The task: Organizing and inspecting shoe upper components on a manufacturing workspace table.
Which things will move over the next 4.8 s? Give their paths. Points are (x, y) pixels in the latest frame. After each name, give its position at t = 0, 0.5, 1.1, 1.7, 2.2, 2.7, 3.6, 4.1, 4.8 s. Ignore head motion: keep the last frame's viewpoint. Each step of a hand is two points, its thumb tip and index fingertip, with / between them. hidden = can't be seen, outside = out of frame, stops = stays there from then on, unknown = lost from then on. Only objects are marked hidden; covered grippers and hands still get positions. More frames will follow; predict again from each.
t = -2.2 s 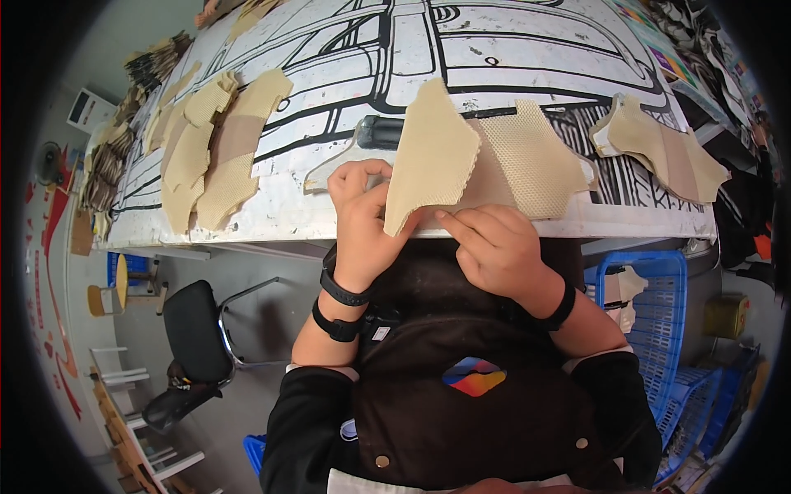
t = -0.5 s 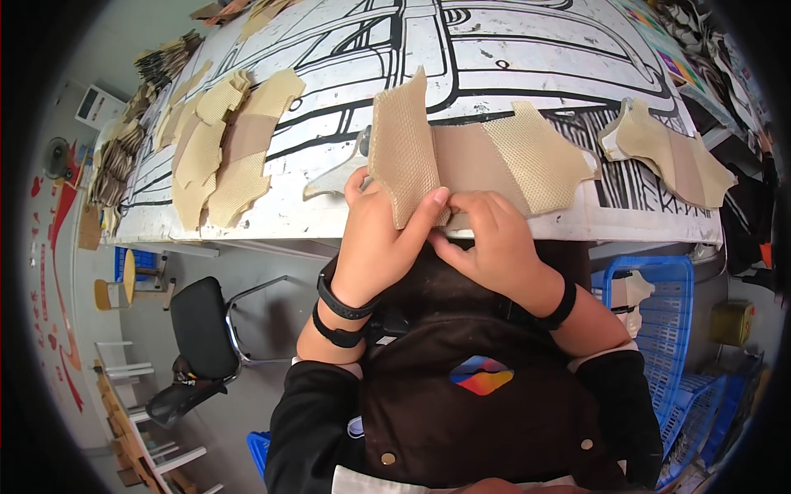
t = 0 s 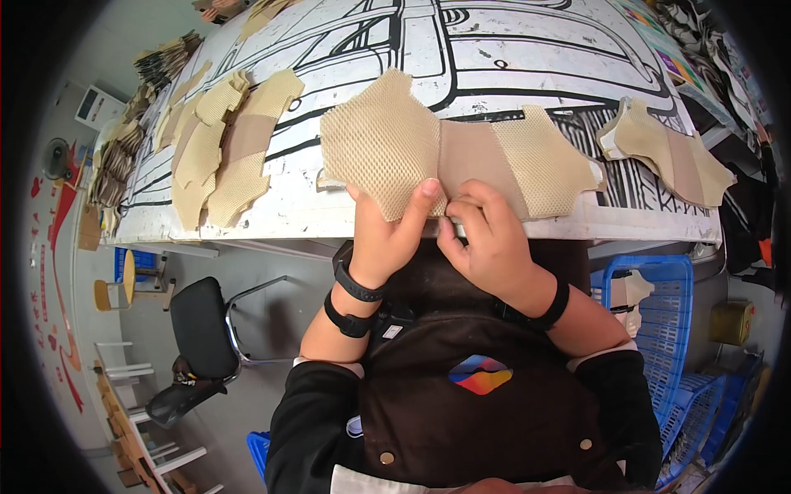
beige mesh shoe upper with tan center panel: (463, 154) (463, 155) (451, 167) (450, 169) (446, 172) (450, 173) (439, 177) stops
left hand: (431, 185)/(429, 178) (424, 183)/(426, 168) (399, 215)/(401, 210) (388, 239)/(384, 237) (381, 245)/(381, 260) (400, 244)/(412, 250) (479, 242)/(475, 202) (482, 239)/(477, 210) (488, 236)/(475, 215)
right hand: (447, 221)/(455, 209) (481, 202)/(483, 197) (448, 235)/(446, 227) (453, 245)/(437, 235) (455, 251)/(426, 239) (454, 258)/(419, 245) (557, 190)/(564, 194) (546, 190)/(548, 188) (539, 196)/(541, 193)

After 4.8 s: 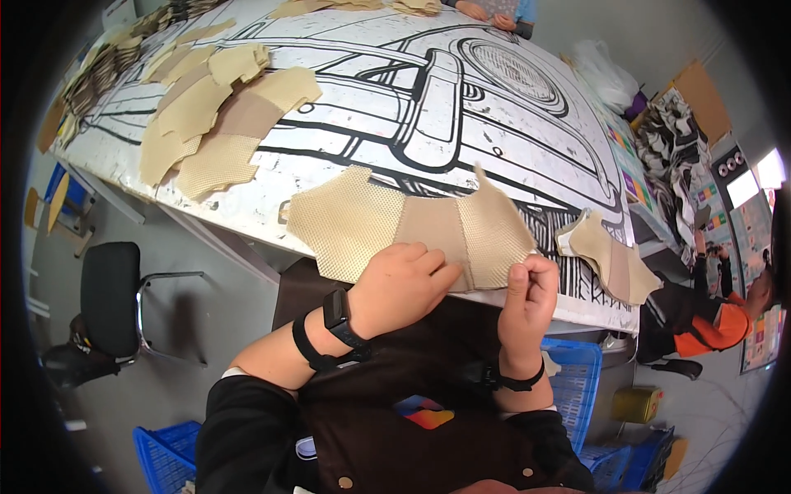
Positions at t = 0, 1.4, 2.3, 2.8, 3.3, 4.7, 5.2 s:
beige mesh shoe upper with tan center panel: (426, 228) (435, 224) (435, 232) (436, 232) (434, 230) (443, 237) (436, 237)
left hand: (453, 291)/(447, 270) (432, 268)/(431, 266) (448, 292)/(464, 276) (453, 297)/(467, 284) (452, 300)/(472, 287) (428, 309)/(435, 283) (338, 202)/(328, 150)
right hand: (513, 267)/(513, 265) (455, 284)/(456, 258) (478, 281)/(487, 254) (480, 285)/(488, 276) (492, 286)/(507, 292) (441, 317)/(466, 268) (412, 309)/(416, 274)

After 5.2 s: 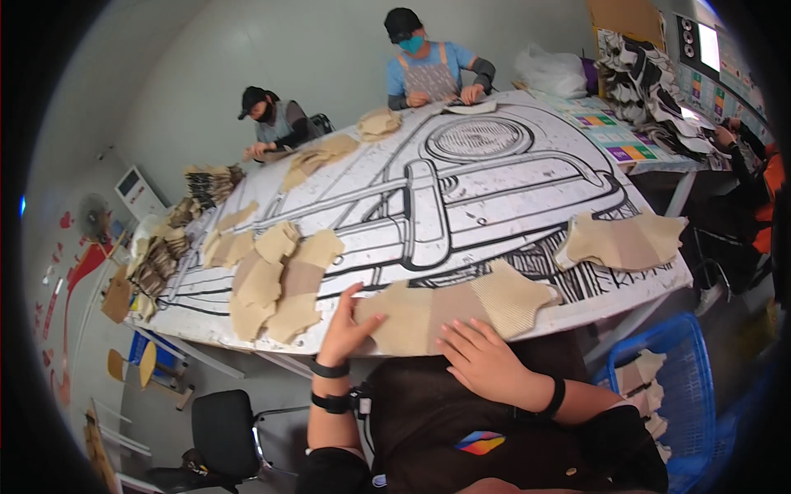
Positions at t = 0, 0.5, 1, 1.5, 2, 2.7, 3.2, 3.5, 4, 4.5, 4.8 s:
beige mesh shoe upper with tan center panel: (455, 311) (471, 325) (476, 359) (489, 388) (481, 383) (488, 396) (493, 343) (537, 301) (624, 235) stops
left hand: (379, 315)/(361, 284) (370, 351)/(395, 322) (424, 377)/(432, 355) (438, 410)/(440, 390) (385, 417)/(373, 402) (406, 423)/(397, 409) (393, 355)/(385, 343) (332, 299)/(392, 274) (339, 295)/(374, 283) stops
right hand: (453, 368)/(443, 342) (469, 364)/(441, 354) (458, 388)/(448, 363) (467, 400)/(462, 384) (548, 386)/(562, 357) (546, 389)/(546, 369) (523, 396)/(499, 387) (581, 317)/(564, 302) (645, 259)/(635, 235) (638, 259)/(625, 236) (640, 264)/(629, 238)

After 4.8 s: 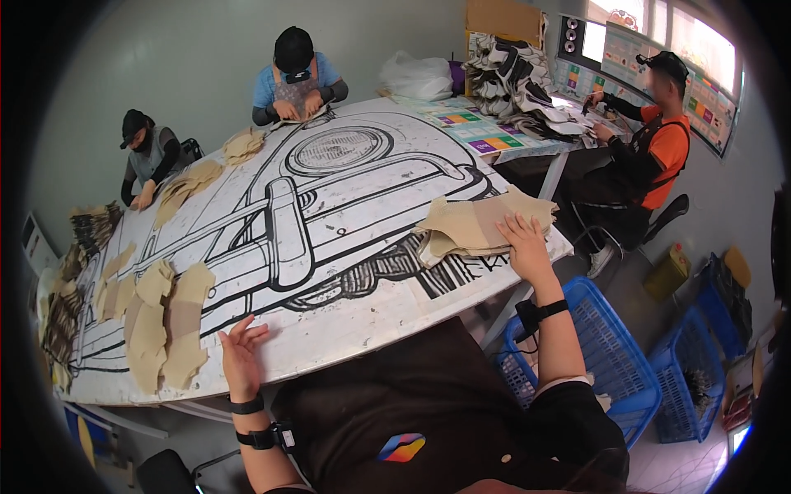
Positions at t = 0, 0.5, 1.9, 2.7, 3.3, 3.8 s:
beige mesh shoe upper with tan center panel: (488, 221) (489, 221) (494, 221) (503, 219) (523, 216) (547, 217)
right hand: (516, 244)/(499, 222) (516, 244)/(505, 229) (545, 214)/(581, 206) (552, 205)/(573, 198) (592, 235)/(603, 225) (615, 235)/(623, 220)

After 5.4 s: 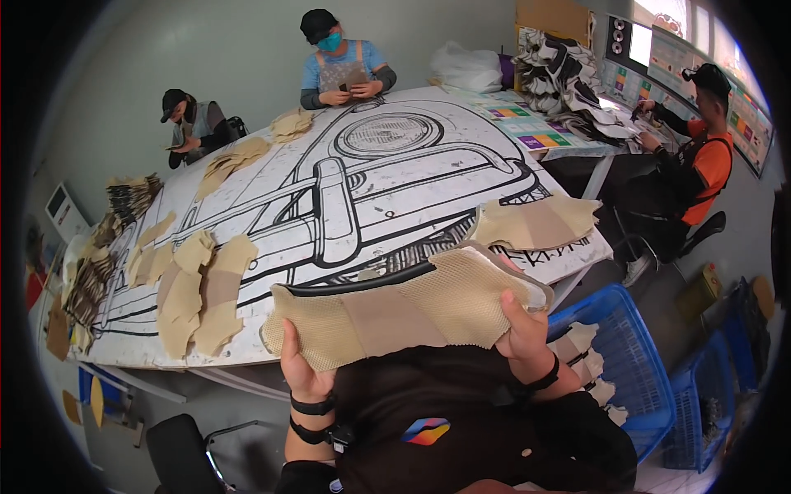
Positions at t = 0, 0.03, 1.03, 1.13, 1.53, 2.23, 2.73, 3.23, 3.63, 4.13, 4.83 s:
beige mesh shoe upper with tan center panel: (395, 315) (398, 316) (398, 307) (398, 316) (395, 304) (387, 311) (418, 366) (421, 370) (417, 375) (435, 300) (542, 213)
left hand: (282, 322)/(304, 299) (283, 321)/(305, 299) (279, 327)/(299, 299) (285, 342)/(297, 308) (297, 326)/(298, 298) (353, 332)/(347, 315) (384, 386)/(373, 361) (383, 395)/(389, 371) (396, 397)/(388, 369) (408, 380)/(417, 376) (309, 307)/(288, 280)
right hand: (501, 296)/(492, 257) (503, 295)/(493, 257) (474, 307)/(484, 259) (485, 312)/(495, 262) (504, 290)/(493, 260) (528, 317)/(593, 242) (442, 380)/(450, 353) (442, 381)/(446, 365) (435, 384)/(436, 365) (473, 332)/(460, 316) (561, 229)/(561, 231)

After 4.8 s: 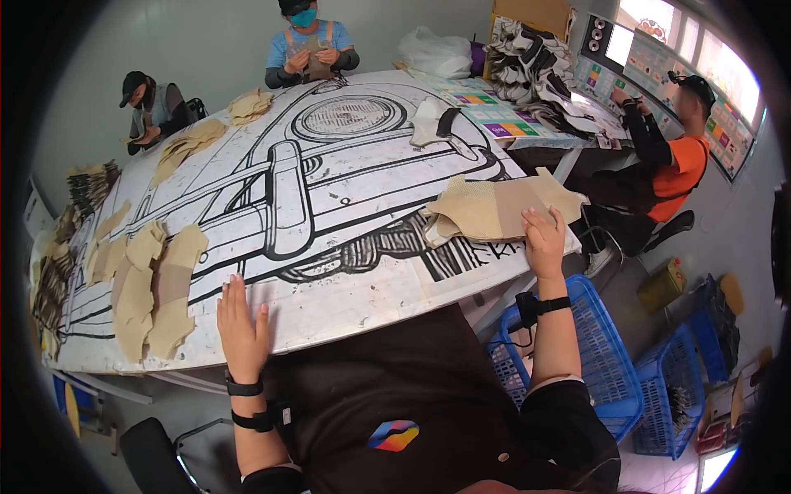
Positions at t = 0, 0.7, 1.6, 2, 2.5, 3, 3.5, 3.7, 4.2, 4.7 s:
beige mesh shoe upper with tan center panel: (509, 207) (506, 209) (478, 198) stops
white shoe upper with black padded collar: (433, 122) (433, 122) (433, 122) (433, 123) (418, 123) (276, 264) (331, 287) (328, 291) (321, 302) (321, 304)
left hand: (261, 306)/(238, 278) (260, 306)/(243, 276) (265, 312)/(247, 281) (272, 320)/(256, 294) (270, 316)/(255, 287) (235, 335)/(211, 320) (251, 313)/(242, 289) (254, 319)/(253, 313) (191, 326)/(170, 312) (191, 334)/(175, 321)
right hand: (527, 224)/(527, 226) (529, 228)/(518, 212) (422, 118)/(429, 112) (422, 160)/(424, 156) (384, 141)/(390, 139) (352, 338)/(342, 314) (443, 280)/(446, 265) (438, 272)/(438, 257) (428, 276)/(422, 272) (431, 277)/(424, 273)

